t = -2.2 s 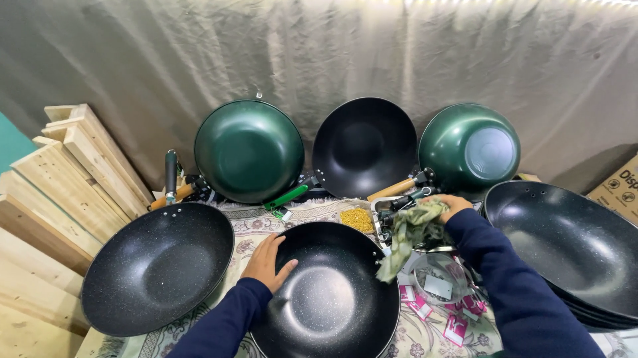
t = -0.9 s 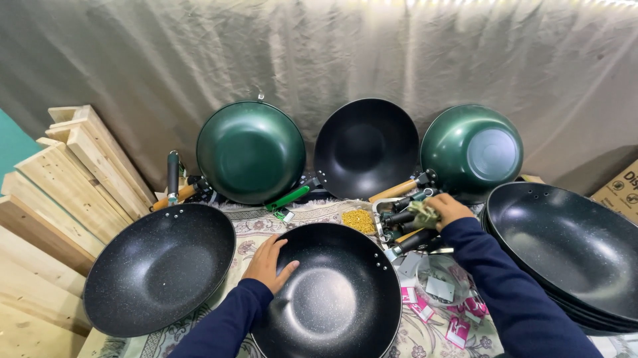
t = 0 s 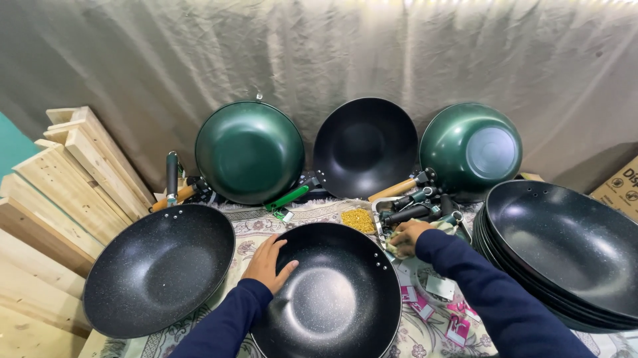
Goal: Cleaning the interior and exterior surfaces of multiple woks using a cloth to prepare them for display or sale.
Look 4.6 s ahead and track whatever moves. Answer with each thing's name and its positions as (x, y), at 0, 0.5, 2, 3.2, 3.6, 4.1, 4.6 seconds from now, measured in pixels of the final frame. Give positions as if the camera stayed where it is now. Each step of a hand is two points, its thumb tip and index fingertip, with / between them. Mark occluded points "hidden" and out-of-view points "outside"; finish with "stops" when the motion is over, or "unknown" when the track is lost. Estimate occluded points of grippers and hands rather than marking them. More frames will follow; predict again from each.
crumpled pale green cloth: (404, 245) (408, 239) (455, 207) (412, 164) (388, 112) (321, 164) (326, 177)
green wok with black interior and green-black handle: (325, 293) (325, 293) (325, 293) (337, 267) (328, 265) (308, 261) (304, 253)
left hand: (296, 262)/(285, 241) (296, 261)/(285, 241) (391, 310)/(369, 267) (350, 240)/(356, 221) (338, 229)/(343, 222) (308, 196)/(306, 199) (296, 189)/(299, 189)
right hand: (400, 255)/(392, 244) (405, 248)/(400, 238) (425, 239)/(420, 222) (410, 160)/(413, 147) (385, 94)/(382, 76) (314, 171)/(315, 150) (337, 184)/(323, 173)

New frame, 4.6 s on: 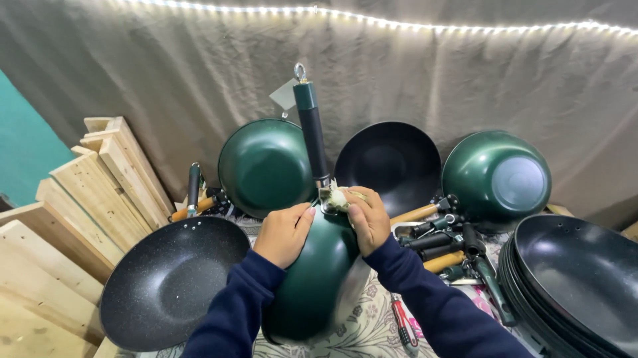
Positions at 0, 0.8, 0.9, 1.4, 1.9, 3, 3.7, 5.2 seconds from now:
crumpled pale green cloth: (342, 198) (354, 204) (352, 206) (354, 212) (366, 201) (370, 201) (352, 211) (370, 202)
left hand: (312, 209)/(314, 209) (327, 216)/(330, 221) (326, 216)/(328, 222) (322, 213)/(325, 218) (318, 214)/(324, 217) (326, 216)/(330, 216) stops
right hand: (352, 207)/(339, 194) (353, 203)/(353, 194) (352, 208)/(349, 197) (342, 220)/(348, 221) (359, 202)/(364, 200) (360, 201)/(361, 188) (350, 212)/(350, 207) (366, 200)/(368, 199)

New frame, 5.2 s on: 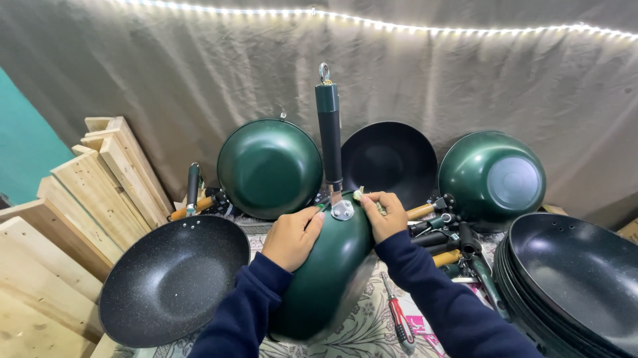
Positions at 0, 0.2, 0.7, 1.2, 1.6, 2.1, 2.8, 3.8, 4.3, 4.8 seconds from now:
crumpled pale green cloth: (366, 200) (357, 207) (354, 206) (346, 221) (335, 225) (340, 222) (357, 215) (360, 195) (367, 206) (336, 236)
green wok with black interior and green-black handle: (321, 271) (317, 271) (317, 271) (315, 272) (311, 271) (312, 271) (312, 269) (313, 267) (312, 266) (308, 264)
left hand: (320, 214)/(325, 217) (315, 211)/(320, 211) (316, 211)/(320, 212) (313, 210)/(318, 213) (310, 209)/(306, 227) (313, 211)/(308, 231) (303, 208)/(312, 211) (306, 211)/(315, 211) (304, 208)/(312, 210) (294, 203)/(282, 224)
right hand: (362, 198)/(364, 197) (351, 206)/(354, 206) (349, 207)/(353, 203) (336, 225)/(336, 218) (325, 239)/(319, 228) (331, 234)/(325, 221) (361, 221)/(356, 209) (359, 197)/(361, 191) (369, 212)/(365, 212) (327, 252)/(323, 228)

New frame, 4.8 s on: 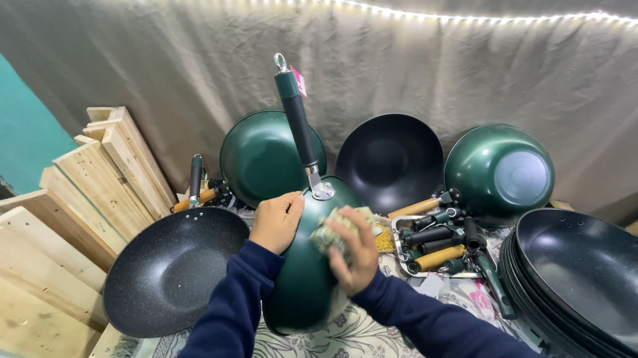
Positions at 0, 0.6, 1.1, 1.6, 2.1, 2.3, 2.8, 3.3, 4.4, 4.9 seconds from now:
crumpled pale green cloth: (342, 231) (345, 226) (364, 227) (325, 265) (372, 207) (367, 205) (333, 258) (368, 210) (348, 210) (350, 228)
left hand: (299, 196)/(288, 217) (297, 198)/(302, 200) (294, 197)/(299, 199) (295, 197)/(285, 217) (306, 202)/(312, 203) (309, 203)/(317, 205) (310, 205)/(322, 195) (310, 202)/(319, 193) (311, 200)/(318, 196) (306, 196)/(318, 223)
right hand: (333, 246)/(329, 222) (346, 235)/(331, 218) (372, 227)/(370, 219) (311, 290)/(294, 277) (376, 199)/(367, 195) (374, 200)/(368, 193) (315, 296)/(295, 281) (378, 201)/(364, 194) (330, 223)/(333, 193) (319, 252)/(313, 228)

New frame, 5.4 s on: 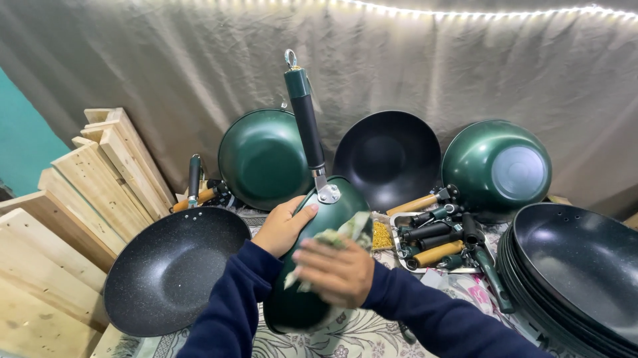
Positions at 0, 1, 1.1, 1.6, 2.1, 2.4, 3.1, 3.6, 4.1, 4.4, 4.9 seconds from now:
crumpled pale green cloth: (337, 246) (359, 208) (362, 204) (358, 217) (362, 208) (370, 214) (363, 217) (336, 268) (348, 232) (353, 251) (353, 270)
left hand: (316, 205)/(321, 207) (315, 205)/(303, 190) (316, 207)/(307, 189) (324, 210)/(312, 195) (320, 211)/(303, 194) (325, 213)/(312, 194) (325, 209)/(305, 195) (303, 199)/(287, 209) (305, 202)/(293, 208) (298, 199)/(293, 205) (291, 197)/(284, 182)
right hand: (316, 285)/(295, 270) (359, 200)/(355, 186) (353, 208)/(346, 191) (340, 240)/(331, 215) (363, 197)/(359, 191) (372, 198)/(372, 204) (367, 203)/(359, 190) (331, 285)/(337, 242) (352, 222)/(353, 200) (358, 244)/(357, 243) (352, 274)/(352, 252)

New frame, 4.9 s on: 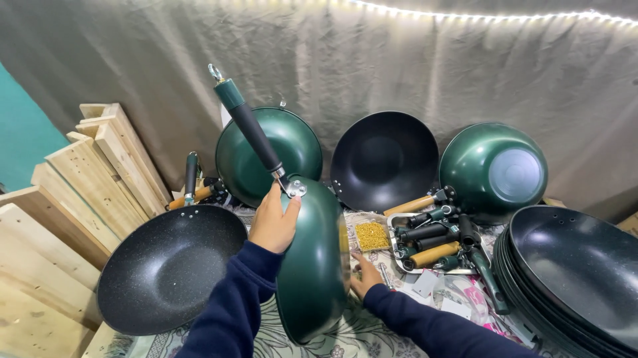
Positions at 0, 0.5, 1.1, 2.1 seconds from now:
crumpled pale green cloth: (353, 271) (363, 270) (374, 269) hidden
green wok with black interior and green-black handle: (310, 261) (314, 261) (318, 262) (336, 263)
left hand: (295, 196)/(287, 181) (297, 201)/(261, 177) (303, 214)/(253, 166) (314, 208)/(295, 172)
right hand: (352, 274)/(352, 253) (362, 292)/(363, 267) (364, 273)/(368, 258) (335, 276)/(333, 207)

